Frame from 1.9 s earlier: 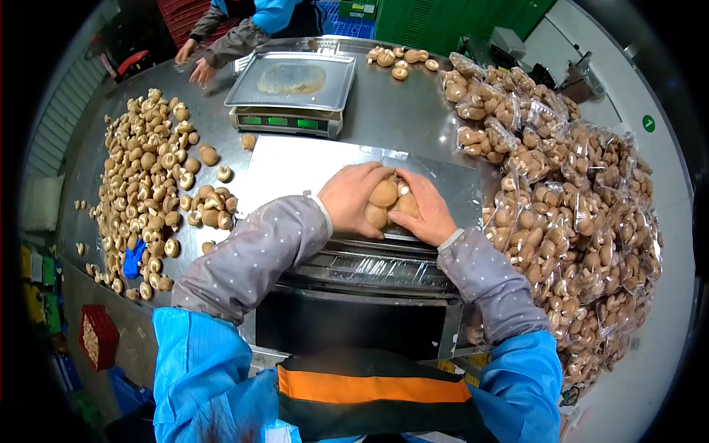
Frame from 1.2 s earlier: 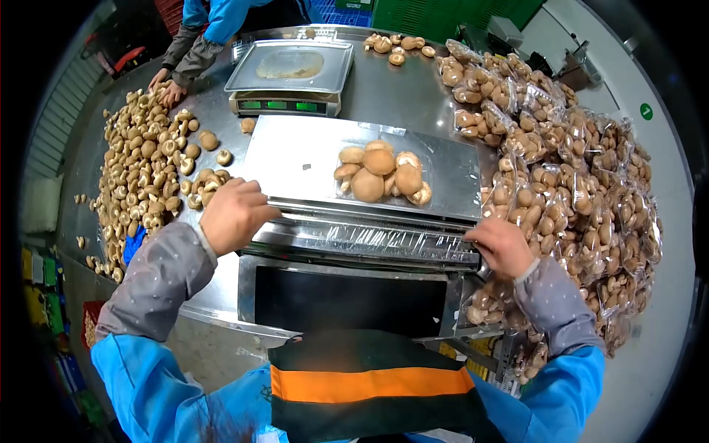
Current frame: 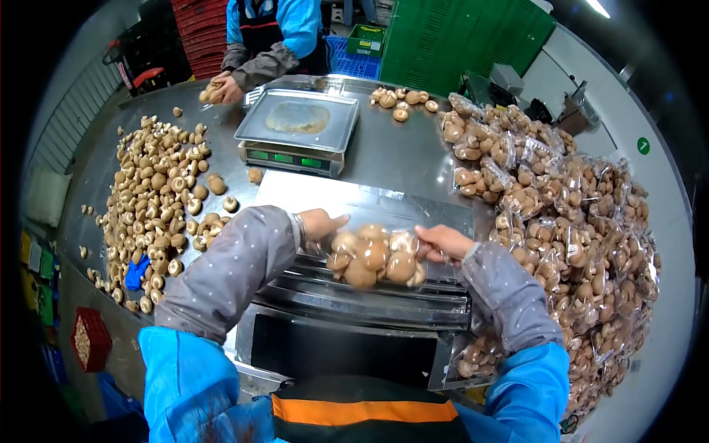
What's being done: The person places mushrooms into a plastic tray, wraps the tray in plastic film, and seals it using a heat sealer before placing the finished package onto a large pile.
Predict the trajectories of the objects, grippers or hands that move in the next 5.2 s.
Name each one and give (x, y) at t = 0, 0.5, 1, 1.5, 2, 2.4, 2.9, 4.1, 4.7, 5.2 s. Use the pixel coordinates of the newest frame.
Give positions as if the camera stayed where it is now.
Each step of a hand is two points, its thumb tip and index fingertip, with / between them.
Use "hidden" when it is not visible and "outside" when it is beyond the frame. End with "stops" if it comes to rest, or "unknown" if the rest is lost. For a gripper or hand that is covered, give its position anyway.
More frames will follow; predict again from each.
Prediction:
clear tray of brown mushrooms: (374, 257) (353, 365) (344, 374) (365, 417) outside (526, 328) (606, 210) hidden hidden hidden
clear plastic wrapping film: (374, 260) (355, 340) (366, 289) stops
left hand: (352, 216)/(330, 243) (324, 341)/(304, 345) (282, 334)/(282, 341) (359, 392)/(365, 385) (389, 419)/(402, 416) (382, 368)/(386, 371) (381, 366)/(381, 364) (368, 377)/(373, 371) (284, 226)/(254, 120) (166, 231)/(156, 131)
right hand: (417, 226)/(417, 257) (392, 353)/(398, 372) (430, 360)/(426, 371) (355, 392)/(351, 389) outside/(362, 438) (546, 341)/(548, 319) (582, 206)/(571, 204) (382, 377)/(387, 382) (377, 374)/(385, 378) (373, 371)/(380, 375)

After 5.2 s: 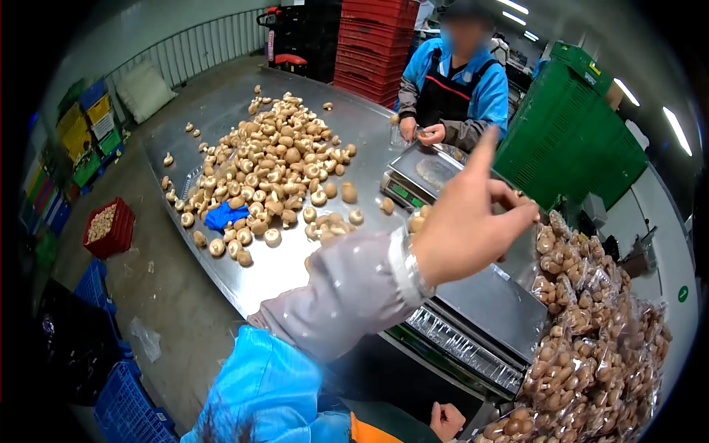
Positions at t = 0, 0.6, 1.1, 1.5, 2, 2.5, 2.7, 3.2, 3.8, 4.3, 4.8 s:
clear tray of brown mushrooms: (421, 220) (421, 220) (421, 220) (421, 220) (421, 220) (421, 220) (421, 220) (442, 216) (483, 274) stops
single brown mushroom: (453, 270) (453, 270) (453, 270) (453, 270) (453, 270) (450, 267) (458, 274) (472, 277) (501, 259) hidden hidden
left hand: (532, 214)/(485, 143) (303, 146)/(279, 103) (507, 326)/(482, 328) (405, 393)/(388, 388) (403, 389)/(392, 385) (401, 391)/(393, 387) (401, 389)/(396, 386) (462, 239)/(447, 195) (471, 292)/(486, 263) stops
right hand: (436, 405)/(438, 411) (432, 405)/(436, 411) (430, 407)/(434, 410) (433, 404)/(436, 410) (463, 354)/(466, 341) (444, 277)/(450, 258) (452, 280)/(458, 261) (462, 278)/(470, 265) (493, 258)/(503, 242) (495, 266)/(499, 254) (484, 271)/(489, 257)

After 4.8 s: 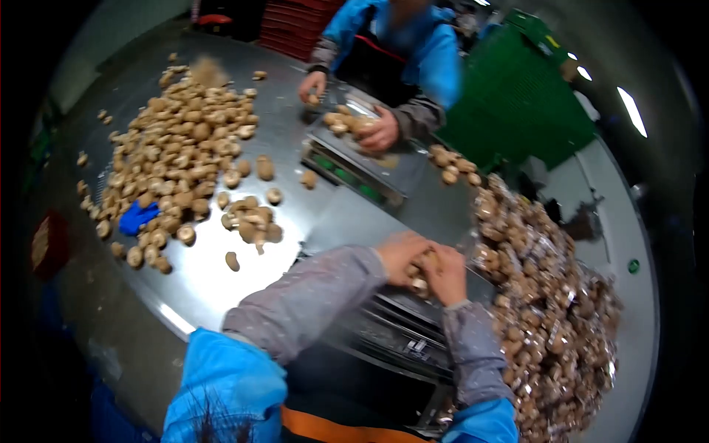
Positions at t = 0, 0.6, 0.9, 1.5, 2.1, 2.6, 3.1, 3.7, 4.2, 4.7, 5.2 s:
clear tray of brown mushrooms: (421, 271) (427, 278) (430, 284) (432, 292) (435, 293) (439, 295) (441, 294) (445, 298) (445, 298) (438, 293) (403, 396)
clear plastic wrapping film: (399, 341) (399, 341) (399, 341) (399, 341) (399, 341) (399, 341) (399, 341) (405, 335) (472, 294) (417, 288) (395, 365)
left hand: (414, 282)/(430, 250) (429, 305)/(442, 262) (444, 287)/(447, 256) (434, 280)/(440, 265) (448, 295)/(439, 273) (452, 296)/(441, 275) (449, 282)/(444, 262) (348, 308)/(380, 316) (433, 233)/(444, 244) (416, 258)/(397, 255) (392, 358)/(359, 373)
right hand: (424, 261)/(429, 244) (435, 280)/(444, 257) (454, 280)/(462, 259) (445, 300)/(447, 280) (455, 285)/(456, 272) (455, 288)/(458, 274) (483, 298)/(483, 291) (475, 369)/(469, 362) (559, 332)/(551, 336) (468, 283)/(462, 291) (435, 376)/(431, 396)

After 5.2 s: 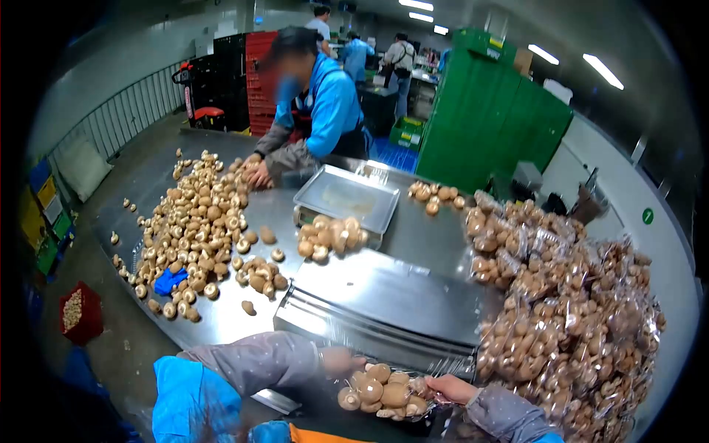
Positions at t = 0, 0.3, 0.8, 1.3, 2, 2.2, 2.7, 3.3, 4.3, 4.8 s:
clear tray of brown mushrooms: (384, 392) (368, 408) (363, 407) outside (555, 291) (551, 262) hidden hidden hidden hidden
clear tray of brown mushrooms: (331, 238) (331, 238) (331, 238) (331, 238) (331, 238) (331, 238) (333, 231) (406, 290) (409, 291) (399, 294)
clear plastic wrapping film: (390, 374) (371, 387) (384, 347) stops
left hand: (370, 358)/(343, 374) (338, 391)/(322, 393) (313, 371)/(309, 372) outside/(422, 439) (397, 399)/(401, 404) (389, 376)/(391, 377) (347, 231)/(321, 208) (406, 301)/(406, 249) (388, 300)/(399, 277) (395, 307)/(408, 272)
right hand: (425, 377)/(426, 398) (410, 408)/(416, 415) (429, 399)/(431, 408) (376, 437)/(382, 437) (571, 298)/(562, 295) (562, 279)/(549, 276) (416, 276)/(412, 270) (400, 290)/(405, 266) (402, 317)/(407, 290) (398, 309)/(408, 287)

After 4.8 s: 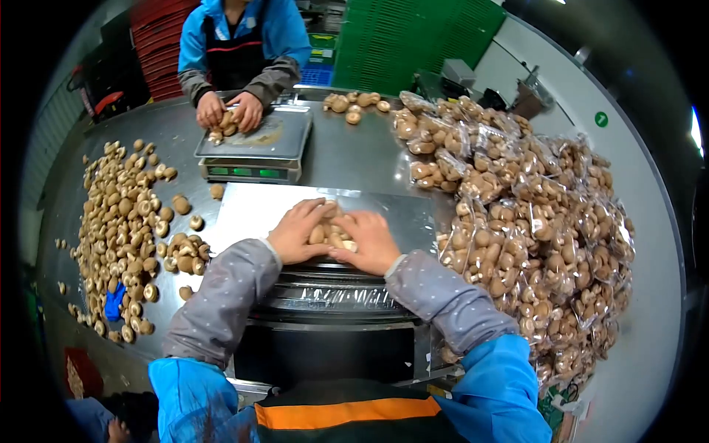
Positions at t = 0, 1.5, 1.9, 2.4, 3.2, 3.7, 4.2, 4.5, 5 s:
clear tray of brown mushrooms: (331, 229) (336, 231) (340, 231) (341, 347) (345, 358) (376, 412) (349, 423) (441, 338) (566, 204)
clear plastic wrapping film: (327, 296) (341, 206) (342, 233) (330, 322) (336, 295) stops
left hand: (329, 250)/(333, 204) (285, 191)/(290, 185) (316, 208)/(309, 217) (311, 333)/(307, 322) (276, 342)/(275, 335) (365, 421)/(374, 406) (361, 421)/(381, 410) (379, 370)/(385, 376) (375, 355)/(379, 354)
right hand: (332, 254)/(337, 222) (393, 184)/(392, 181) (377, 203)/(385, 227) (373, 326)/(385, 343) (391, 334)/(398, 338) (344, 387)/(347, 380) outside/(338, 404) (462, 354)/(466, 308) (563, 218)/(568, 216)

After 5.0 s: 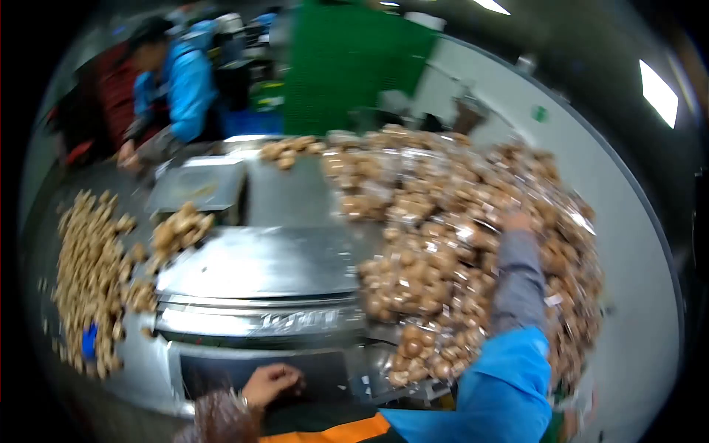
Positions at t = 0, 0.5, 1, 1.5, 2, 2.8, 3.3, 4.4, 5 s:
clear tray of brown mushrooms: (182, 231) (185, 227) (267, 268) (266, 272) (264, 272) (264, 269) (261, 268) (271, 267) (271, 267)
single brown mushroom: hidden hidden hidden (265, 294) (265, 294) (251, 313) hidden hidden hidden
left hand: (294, 377)/(300, 377) (185, 217)/(165, 201) (267, 274)/(261, 236) (244, 260)/(244, 247) (245, 262)/(244, 246) (255, 265)/(257, 247) (257, 283)/(251, 237) (189, 307)/(192, 299) (205, 315)/(219, 308)
right hand: (500, 219)/(507, 217) (438, 219)/(442, 198) (259, 275)/(251, 254) (258, 260)/(257, 252) (251, 269)/(251, 258) (246, 321)/(234, 303) (262, 273)/(258, 251) (356, 305)/(348, 295) (355, 311)/(332, 310)

